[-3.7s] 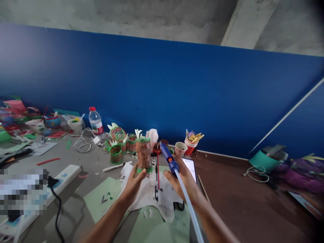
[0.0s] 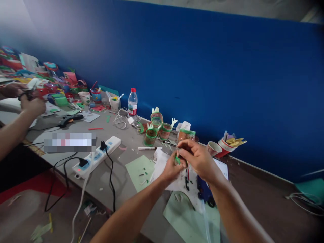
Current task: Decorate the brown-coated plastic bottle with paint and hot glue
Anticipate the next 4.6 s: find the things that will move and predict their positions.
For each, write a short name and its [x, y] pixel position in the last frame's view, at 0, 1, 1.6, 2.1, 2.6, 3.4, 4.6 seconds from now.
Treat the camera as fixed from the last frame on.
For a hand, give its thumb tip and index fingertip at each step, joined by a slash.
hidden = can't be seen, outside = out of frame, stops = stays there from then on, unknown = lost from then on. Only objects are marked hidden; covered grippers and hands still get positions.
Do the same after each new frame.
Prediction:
brown-coated plastic bottle with green rims: [185, 140] [187, 149] [189, 151] [190, 151] [190, 152] [187, 149] [189, 149]
left hand: [189, 158]/[185, 151] [191, 163]/[184, 152] stops
right hand: [177, 150]/[177, 148] [210, 149]/[207, 148] [205, 150]/[207, 146] [206, 150]/[208, 148] [206, 150]/[207, 150] [212, 152]/[203, 146] [206, 159]/[198, 156]

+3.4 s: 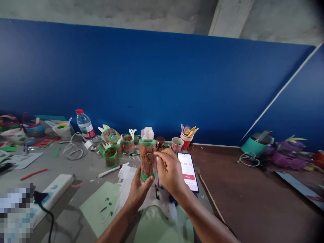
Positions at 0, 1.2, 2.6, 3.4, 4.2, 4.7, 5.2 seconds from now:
brown-coated plastic bottle with green rims: [147, 159] [149, 158] [144, 151] [149, 159] [150, 161] [151, 162] [149, 160]
left hand: [153, 173]/[148, 163] [153, 176]/[148, 163] [149, 167]/[148, 162] [147, 178]/[151, 164] [147, 180]/[151, 169] [147, 181]/[152, 170] [145, 178]/[151, 169]
right hand: [161, 156]/[153, 154] [153, 168]/[146, 167] [131, 178]/[126, 179] [160, 150]/[162, 142] [160, 151]/[162, 142] [159, 151]/[161, 143] [161, 151]/[157, 150]

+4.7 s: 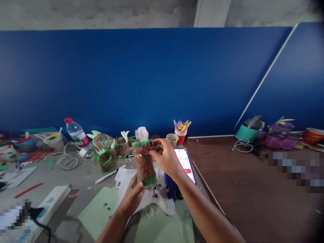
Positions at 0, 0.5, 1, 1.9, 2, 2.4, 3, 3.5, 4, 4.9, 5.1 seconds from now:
brown-coated plastic bottle with green rims: [144, 163] [142, 161] [142, 161] [136, 157] [135, 158] [133, 156] [135, 157] [137, 158] [136, 159] [138, 158] [135, 157]
blue hot glue gun: [172, 187] [172, 187] [172, 187] [172, 187] [172, 187] [172, 187] [172, 187] [172, 187] [178, 175] [166, 153] [165, 147]
left hand: [141, 182]/[147, 170] [139, 179]/[145, 169] [138, 179]/[146, 169] [136, 175]/[140, 167] [135, 174]/[140, 167] [136, 170]/[137, 160] stops
right hand: [150, 151]/[152, 142] [152, 151]/[148, 150] [152, 150]/[147, 150] [153, 149]/[155, 149] [152, 151]/[152, 148] [155, 149]/[154, 147] [181, 191]/[175, 181] [185, 193]/[174, 179] [178, 185]/[177, 172] [160, 158]/[160, 160] [159, 151]/[158, 153]

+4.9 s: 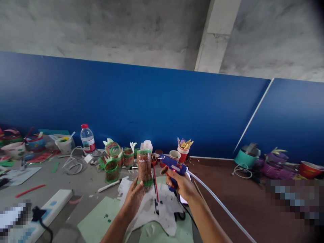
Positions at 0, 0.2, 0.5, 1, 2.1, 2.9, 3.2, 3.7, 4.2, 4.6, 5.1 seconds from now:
blue hot glue gun: [173, 165] [174, 159] [172, 165] [171, 167] [169, 169] stops
left hand: [142, 181]/[144, 168] [141, 180]/[144, 169] [140, 180]/[144, 172] [140, 182]/[143, 173] [140, 183]/[144, 176] stops
right hand: [167, 170]/[166, 172] [168, 163]/[166, 164] [166, 169]/[165, 172] [165, 171]/[166, 175] [162, 173]/[166, 179] stops

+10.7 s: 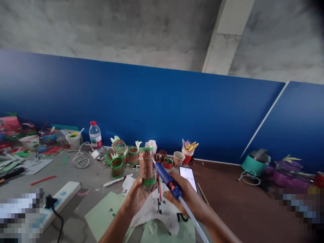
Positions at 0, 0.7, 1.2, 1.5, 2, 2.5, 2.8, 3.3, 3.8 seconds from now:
blue hot glue gun: [168, 180] [180, 182] [177, 206] [175, 208] stops
right hand: [165, 192]/[167, 188] [183, 194]/[178, 183] [190, 217]/[180, 204] [181, 202]/[175, 200] [166, 197]/[165, 199] [168, 190]/[164, 189] [172, 195]/[169, 196] [175, 196]/[174, 194] [197, 217]/[185, 203]

